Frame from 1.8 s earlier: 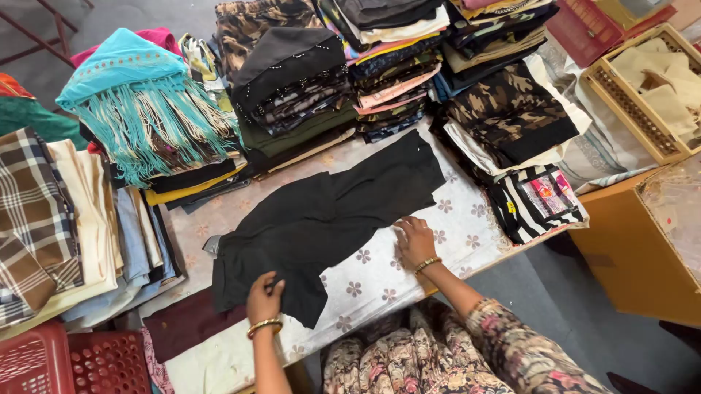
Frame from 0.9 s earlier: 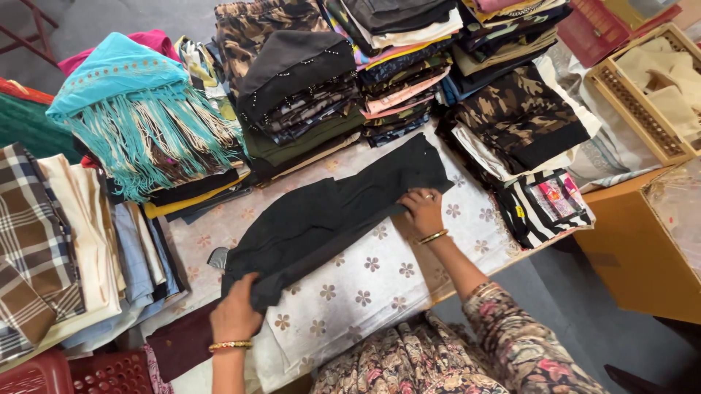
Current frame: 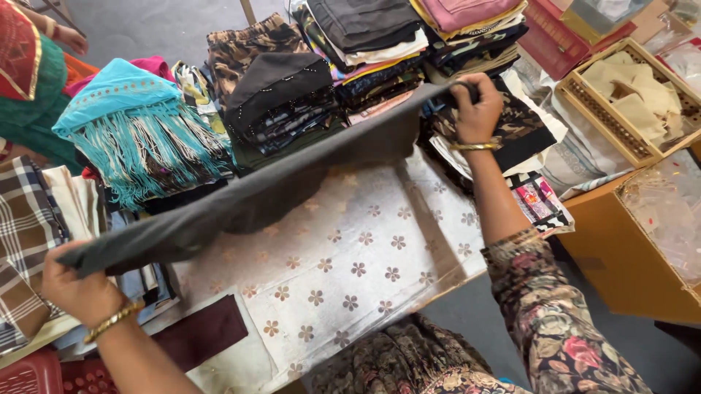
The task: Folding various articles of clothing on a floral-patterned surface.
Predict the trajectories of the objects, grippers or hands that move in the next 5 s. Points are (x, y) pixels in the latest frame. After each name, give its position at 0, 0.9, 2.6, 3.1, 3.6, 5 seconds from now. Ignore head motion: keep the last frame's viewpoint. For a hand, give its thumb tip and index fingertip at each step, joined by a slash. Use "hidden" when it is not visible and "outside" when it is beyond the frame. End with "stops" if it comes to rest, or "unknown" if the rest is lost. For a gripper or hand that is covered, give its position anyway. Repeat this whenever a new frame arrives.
black collared shirt: (274, 186) (317, 245) (344, 273) (318, 230) (308, 232) (320, 260)
left hand: (98, 245)/(86, 249) (235, 324)/(234, 321) (112, 334)/(108, 336) (241, 256)/(230, 243) (264, 297)/(253, 304) (250, 373)/(235, 364)
right hand: (456, 86)/(459, 86) (435, 224)/(434, 223) (525, 148)/(536, 141) (422, 194)/(431, 176) (426, 237)/(424, 229) (447, 250)/(447, 237)

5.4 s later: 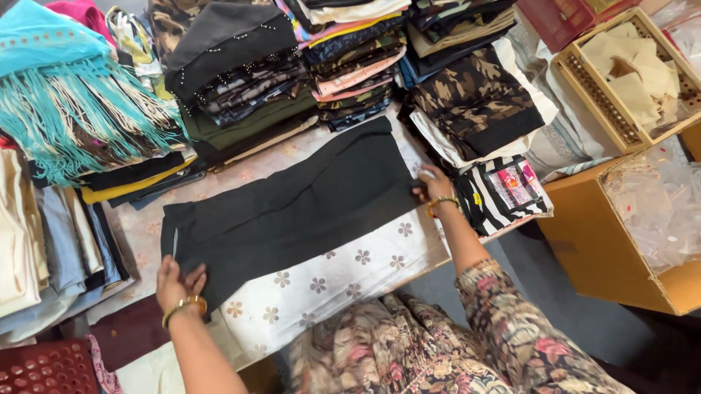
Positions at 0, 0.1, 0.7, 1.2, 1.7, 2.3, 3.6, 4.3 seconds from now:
black collared shirt: (294, 213) (295, 213) (299, 215) (306, 208) (304, 218) (307, 222) (286, 221) (288, 209)
left hand: (175, 265)/(171, 258) (179, 256)/(173, 252) (230, 296)/(206, 293) (200, 296)/(189, 300) (220, 315)/(205, 310) (249, 286)/(230, 275) (178, 208)/(166, 206) (178, 209)/(168, 206)
right hand: (420, 178)/(421, 170) (418, 174)/(422, 167) (411, 195)/(426, 194) (430, 181)/(439, 166) (426, 196)/(435, 178) (392, 219)/(396, 195) (379, 126)/(384, 137) (386, 136)/(395, 132)

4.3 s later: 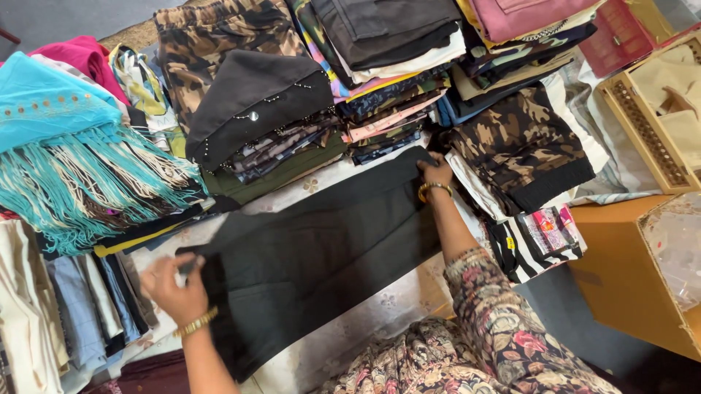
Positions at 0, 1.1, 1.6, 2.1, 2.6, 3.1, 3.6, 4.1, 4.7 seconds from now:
black collared shirt: (318, 252) (341, 269) (331, 260) (331, 260) (331, 260) (331, 260) (331, 260) (325, 254) (324, 249)
left hand: (201, 260)/(190, 259) (214, 284)/(204, 283) (248, 300)/(227, 294) (286, 319)/(275, 299) (271, 321)/(261, 299) (252, 299)/(242, 287) (266, 311)/(242, 306) (287, 345)/(279, 346) (245, 293)/(224, 278)
right hand: (420, 161)/(429, 156) (428, 187)/(428, 172) (390, 222)/(381, 206) (322, 310)/(297, 297) (311, 305)/(301, 290) (321, 272)/(322, 267) (371, 255)/(369, 247) (439, 229)/(431, 215) (444, 213)/(446, 195)

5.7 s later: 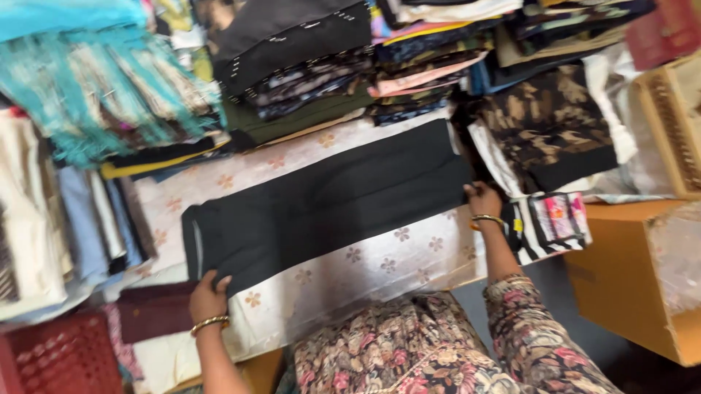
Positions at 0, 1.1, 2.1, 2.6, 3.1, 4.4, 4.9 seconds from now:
black collared shirt: (329, 199) (317, 212) stops
blue floral folded cloth: hidden hidden hidden (112, 348) (112, 348) hidden (189, 303)
pink patterned folded cloth: (119, 339) (119, 339) (119, 339) (119, 339) (119, 339) (82, 383) (233, 309)
white folded cloth: (168, 357) (168, 357) (165, 372) outside stops
red plastic basket: (53, 356) (53, 356) (53, 356) outside outside stops
left hand: (226, 276)/(215, 273) (181, 335)/(161, 350) (156, 360)/(146, 393) outside outside outside (233, 318)/(200, 311)
right hand: (466, 186)/(474, 184) (404, 217)/(404, 196) (382, 226)/(374, 209) (373, 226)/(365, 210) (375, 228)/(366, 212) (370, 230)/(362, 220) (368, 231)/(358, 221)

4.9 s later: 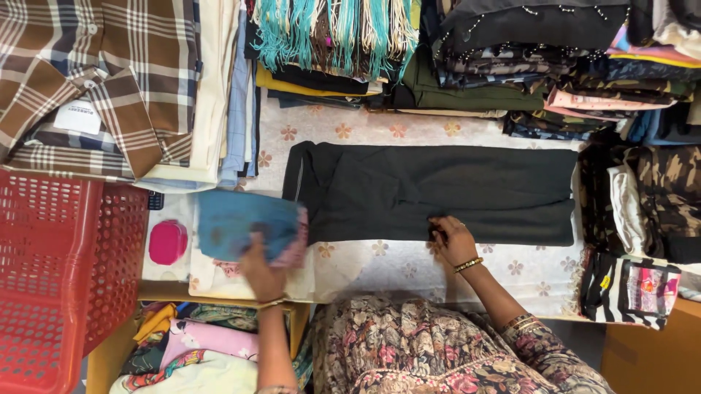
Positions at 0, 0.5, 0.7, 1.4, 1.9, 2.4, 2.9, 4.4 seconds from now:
blue floral folded cloth: (248, 227) (249, 229) (249, 229) (242, 231) (254, 237) (242, 240) (246, 240) (250, 235)
pink patterned folded cloth: (294, 250) (303, 245) (303, 245) (293, 213) (302, 215) (282, 214) (285, 215) hidden
white folded cloth: (225, 280) (225, 280) (259, 279) (215, 286) stops
left hand: (281, 259)/(257, 238) (277, 264)/(272, 247) (223, 269)/(214, 270) (220, 258)/(203, 258) (222, 254)/(220, 260) (221, 265)/(199, 264) (217, 256)/(201, 253) (278, 261)/(268, 266)
right hand: (437, 233)/(432, 220) (432, 233)/(426, 221) (386, 239)/(381, 228) (281, 239)/(290, 232) (298, 236)/(313, 220) (292, 238)/(296, 225) (316, 264)/(319, 249) (289, 226)/(301, 199)

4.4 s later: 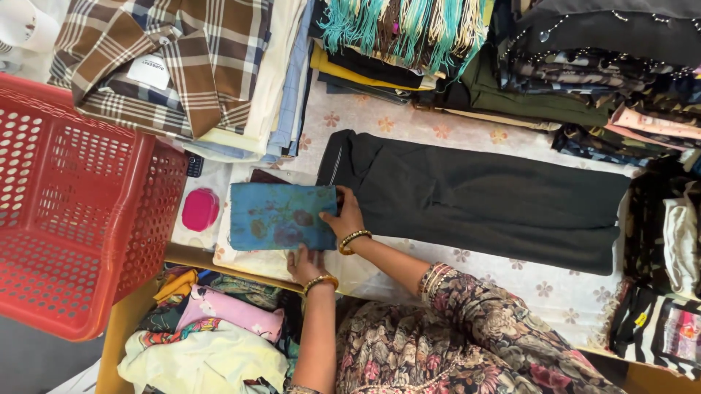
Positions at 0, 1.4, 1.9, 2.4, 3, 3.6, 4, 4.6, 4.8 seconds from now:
blue floral folded cloth: (283, 216) (282, 214) (284, 216) (274, 215) (273, 213) (292, 215) (429, 196) stops
pink patterned folded cloth: hidden hidden hidden (315, 215) (308, 205) (319, 201) (471, 176) (372, 185) (372, 185)
maroon folded cloth: (266, 177) hidden hidden (305, 199) (294, 191) (298, 182) hidden hidden hidden
white folded cloth: (263, 260) (263, 260) (263, 260) (263, 260) (263, 260) (263, 260) (263, 260) (263, 260) (276, 228)
left hand: (304, 246)/(292, 249) (259, 219)/(241, 218) (263, 217)/(247, 219) (287, 226)/(263, 216) (289, 220)/(264, 210) (265, 234)/(254, 226) (249, 251)/(235, 242) (234, 251)/(227, 246) (239, 245)/(224, 231)
right hand: (322, 213)/(338, 188) (323, 235)/(335, 215) (320, 241)/(334, 219) (307, 245)/(323, 226) (313, 234)/(323, 210) (328, 227)/(333, 215) (467, 201)/(465, 193) (366, 248)/(360, 232) (319, 270)/(330, 246)

